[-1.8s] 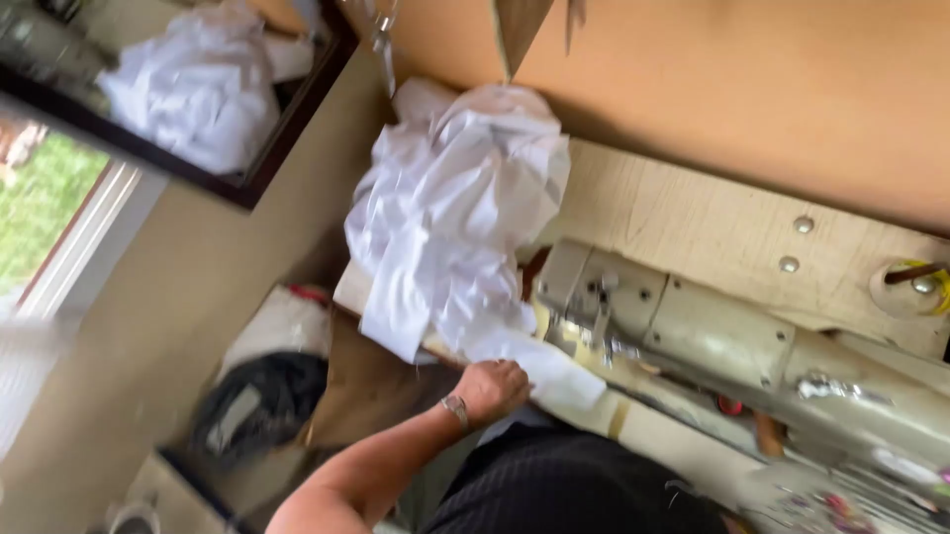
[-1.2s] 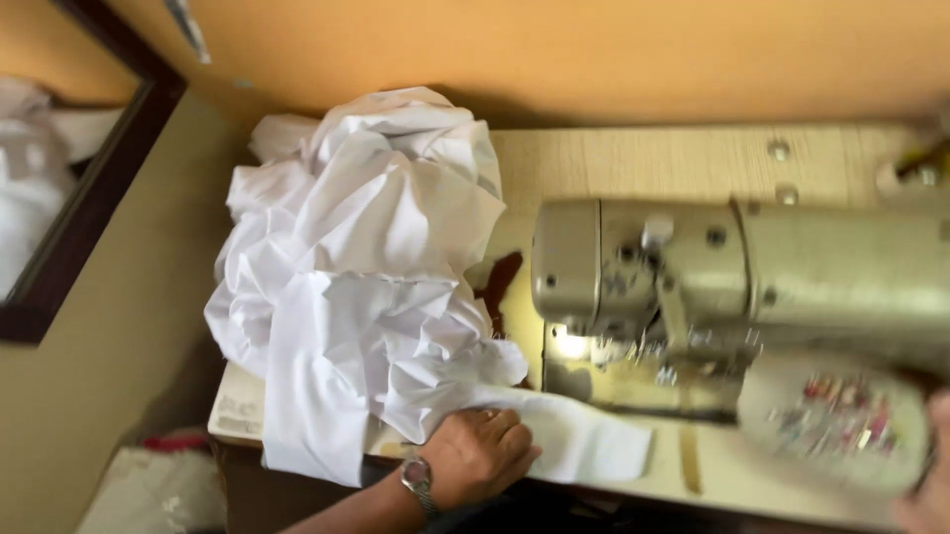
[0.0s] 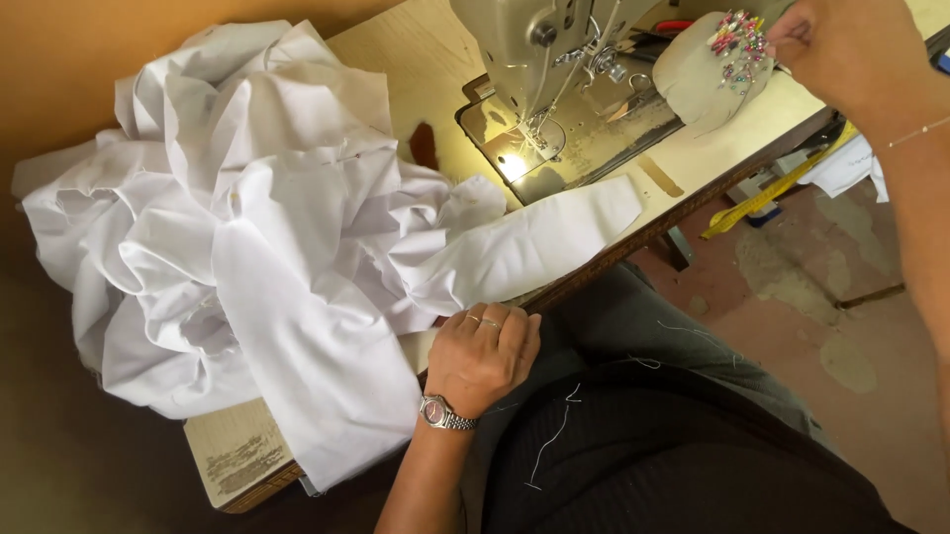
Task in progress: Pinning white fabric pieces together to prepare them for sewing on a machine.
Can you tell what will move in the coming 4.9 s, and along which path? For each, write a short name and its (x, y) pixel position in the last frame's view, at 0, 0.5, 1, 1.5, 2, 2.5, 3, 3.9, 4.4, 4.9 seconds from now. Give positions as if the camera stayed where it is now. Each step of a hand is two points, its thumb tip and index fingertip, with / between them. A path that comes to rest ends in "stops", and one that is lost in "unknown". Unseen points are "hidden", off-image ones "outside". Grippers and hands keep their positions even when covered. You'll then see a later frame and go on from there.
white fabric piece with long folded strip: (527, 245) (527, 245) (566, 261) (644, 223) (635, 215) (613, 213) (619, 212) (602, 221) (608, 219) (642, 240)
green-headed straight pin: hidden hidden hidden hidden hidden hidden hidden (656, 186) (661, 184) (673, 196)
left hand: (538, 315)/(512, 326) (558, 301)/(540, 306) (623, 223)/(577, 206) (685, 211)/(651, 208) (663, 207)/(659, 184) (632, 198)/(625, 198) (647, 189)/(644, 193) (648, 193)/(648, 189) (646, 193)/(652, 183) (670, 206)/(679, 195)

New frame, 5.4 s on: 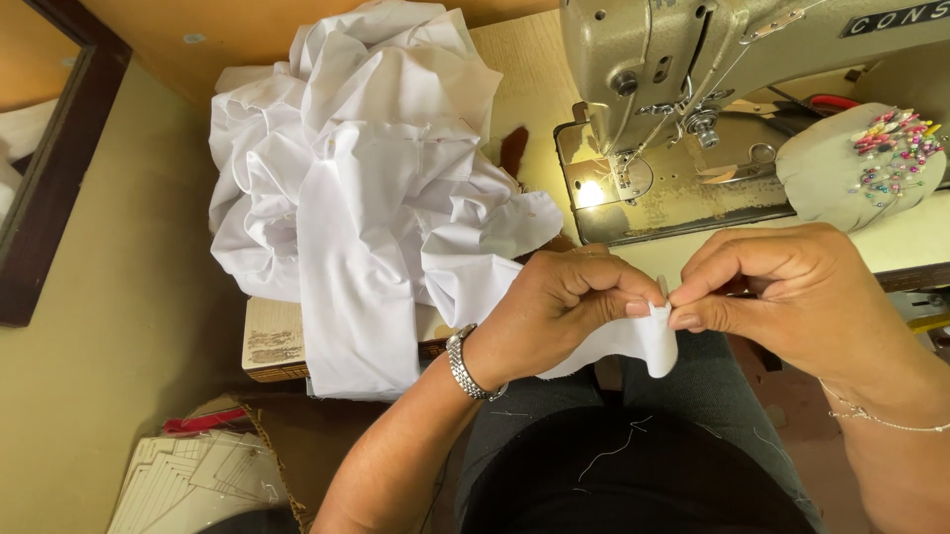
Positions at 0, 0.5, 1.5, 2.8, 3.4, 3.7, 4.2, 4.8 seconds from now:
white fabric piece with long folded strip: (623, 334) (635, 310) (644, 300) (654, 297) (654, 290) (642, 285) (637, 281) (634, 307)
green-headed straight pin: (668, 303) (731, 295) hidden hidden hidden hidden hidden hidden
teal-headed straight pin: hidden hidden hidden hidden (749, 288) (662, 284) (653, 274) (671, 277)
left hand: (646, 302)/(661, 304) (625, 306)/(634, 261) (630, 298)/(623, 246) (626, 289)/(621, 287) (622, 272)/(629, 272) (619, 273)/(625, 271) (625, 268)/(621, 269) (645, 278)/(646, 272)
right hand: (672, 325)/(673, 307) (727, 301)/(706, 282) (683, 274)/(677, 260) (940, 170)/(936, 165) (811, 252)/(797, 256) (680, 288)/(688, 290) (658, 280)/(679, 285) (683, 281)/(689, 279)

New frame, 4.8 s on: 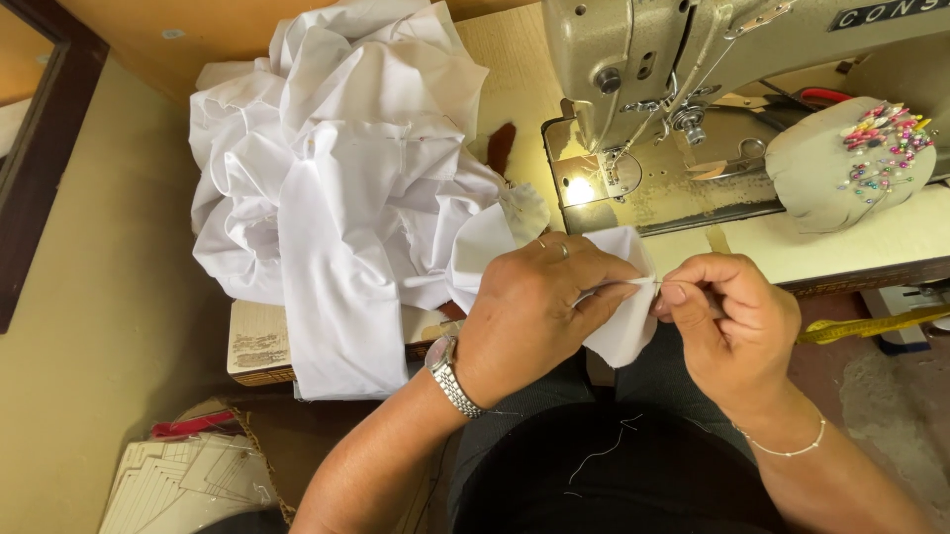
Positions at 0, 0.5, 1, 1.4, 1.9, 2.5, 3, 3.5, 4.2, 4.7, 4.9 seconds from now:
white fabric piece with long folded strip: (620, 311) (618, 335) (620, 339) (618, 342) (640, 323) (642, 294) (608, 327) (545, 300) (555, 290) (561, 294) (562, 295)
teal-headed straight pin: (658, 280) (663, 290) (665, 289) (657, 300) hidden hidden hidden hidden hidden hidden hidden
left hand: (630, 284)/(631, 277) (614, 294)/(642, 286) (624, 298)/(649, 293) (629, 302)/(647, 299) (569, 304)/(582, 269) (529, 232)/(555, 227) (598, 343)/(582, 348) (558, 324)/(529, 288) (553, 307)/(545, 283) stops
right hand: (670, 285)/(676, 282) (680, 286)/(684, 288) (683, 290)/(679, 293) (668, 302)/(670, 303) (709, 322)/(714, 294) (728, 351)/(741, 316) (687, 388)/(685, 376) (579, 269)/(543, 263) (581, 301)/(571, 269) (580, 319)/(573, 284) (578, 322)/(570, 287)

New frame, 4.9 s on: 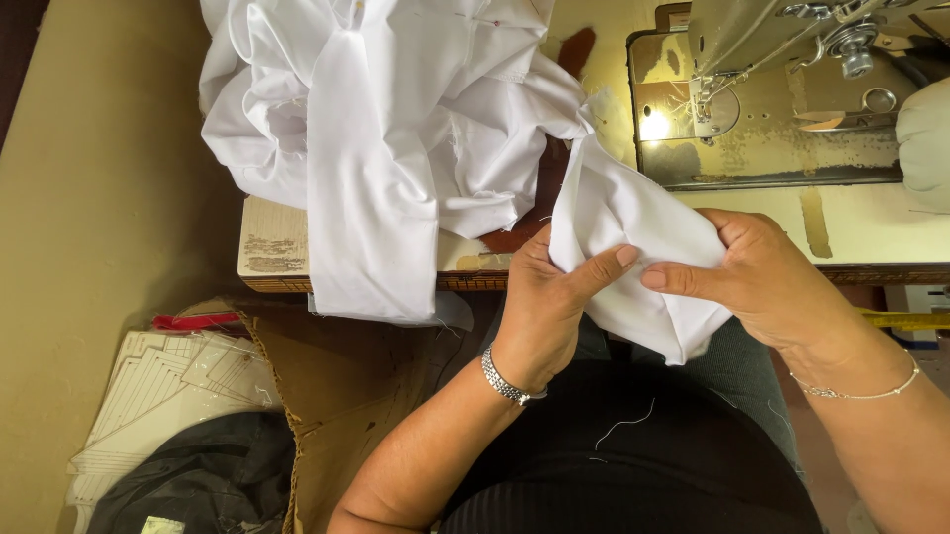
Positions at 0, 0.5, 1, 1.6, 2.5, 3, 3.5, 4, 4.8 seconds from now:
white fabric piece with long folded strip: (635, 245) (636, 248) (634, 246) (622, 238) (657, 227) (649, 227) (680, 274) (701, 274) (726, 289)
left hand: (631, 252)/(619, 225) (631, 253)/(616, 228) (631, 251)/(614, 229) (612, 226)/(585, 189) (652, 241)/(628, 212) (670, 245)/(643, 221) (664, 245)/(651, 219) (642, 216)/(744, 190) (706, 240)/(700, 239)
right hand: (645, 277)/(636, 237) (645, 282)/(632, 238) (643, 280)/(631, 255) (650, 303)/(648, 298) (723, 278)/(740, 270) (690, 280)/(696, 264) (734, 277)/(740, 265) (745, 266)/(758, 242) (761, 256)/(758, 257)

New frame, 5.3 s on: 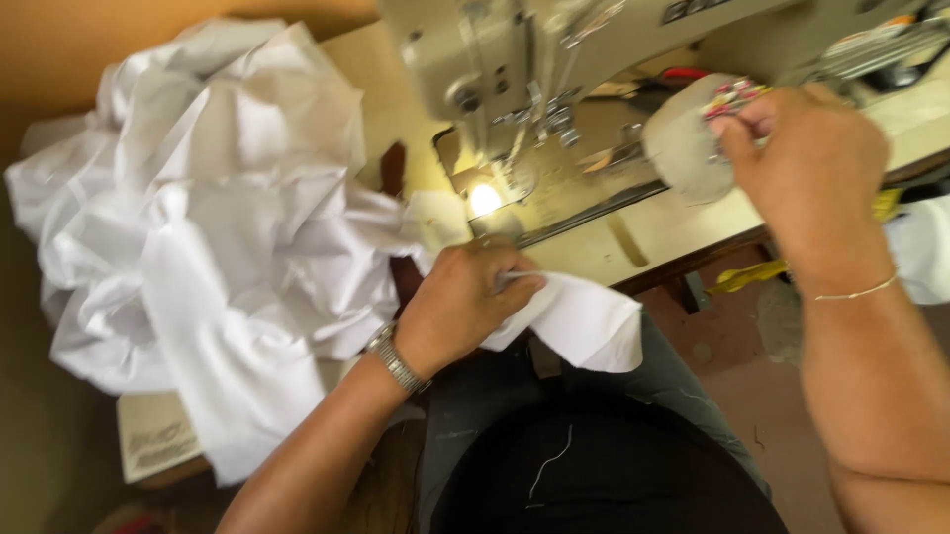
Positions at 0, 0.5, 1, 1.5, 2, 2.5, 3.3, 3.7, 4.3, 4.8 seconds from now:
white fabric piece with long folded strip: (564, 314) (544, 315) (501, 311) (539, 306) (490, 301) (486, 304) (484, 305) (493, 318) (507, 328) (507, 337)
teal-headed straight pin: hidden hidden (553, 329) (593, 250) hidden hidden hidden hidden hidden hidden
thin silver straight pin: hidden hidden (582, 364) (548, 329) (518, 298) (492, 270) (482, 282) (496, 283) (508, 295) (504, 307)
left hand: (538, 285)/(536, 285) (534, 278)/(529, 287) (492, 254)/(486, 274) (441, 283)/(445, 287) (443, 283)/(452, 273) (440, 285)/(448, 275) (452, 284)/(457, 275) (459, 291)/(464, 277) (478, 296)/(494, 290) (484, 311)/(499, 306)
right hand: (722, 128)/(746, 133) (726, 122)/(730, 136) (604, 343)/(606, 347) (643, 233)/(641, 233) (511, 252)/(514, 262) (503, 258)/(508, 265) (492, 278)/(498, 280) (503, 278)/(509, 283) (513, 295)/(521, 296) (513, 318)/(518, 310)

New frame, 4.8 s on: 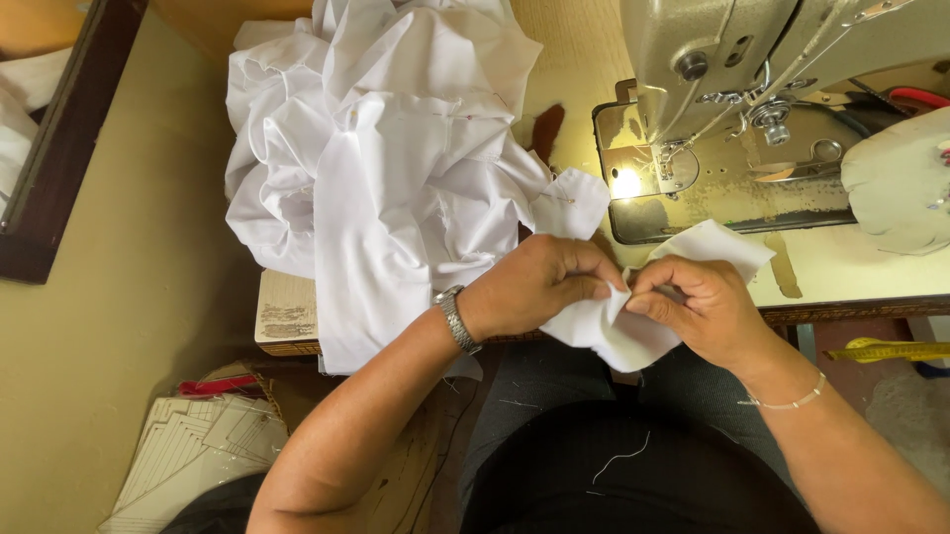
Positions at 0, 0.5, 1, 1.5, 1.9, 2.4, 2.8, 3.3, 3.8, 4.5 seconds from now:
white fabric piece with long folded strip: (623, 323) (557, 341) (549, 327) (547, 318) (537, 314) (555, 311) (556, 314) (549, 285) (562, 273) (520, 275)
thin silver straight pin: (626, 294) (558, 396) hidden hidden hidden hidden hidden hidden hidden hidden
left hand: (612, 290)/(626, 290) (494, 337)/(510, 329) (512, 268)/(513, 263) (533, 238)/(529, 236) (524, 237)/(523, 230) (526, 261)/(518, 246) (518, 276)/(509, 262) (522, 264)/(517, 256) (514, 269)/(513, 243) (605, 367)/(519, 308)
right hand: (633, 307)/(639, 301) (632, 415)/(649, 403) (629, 422)/(620, 401) (575, 235)/(568, 227) (547, 200)/(551, 199) (765, 246)/(774, 227) (751, 252)/(733, 233) (583, 292)/(582, 284) (622, 267)/(611, 251) (567, 276)/(550, 249)

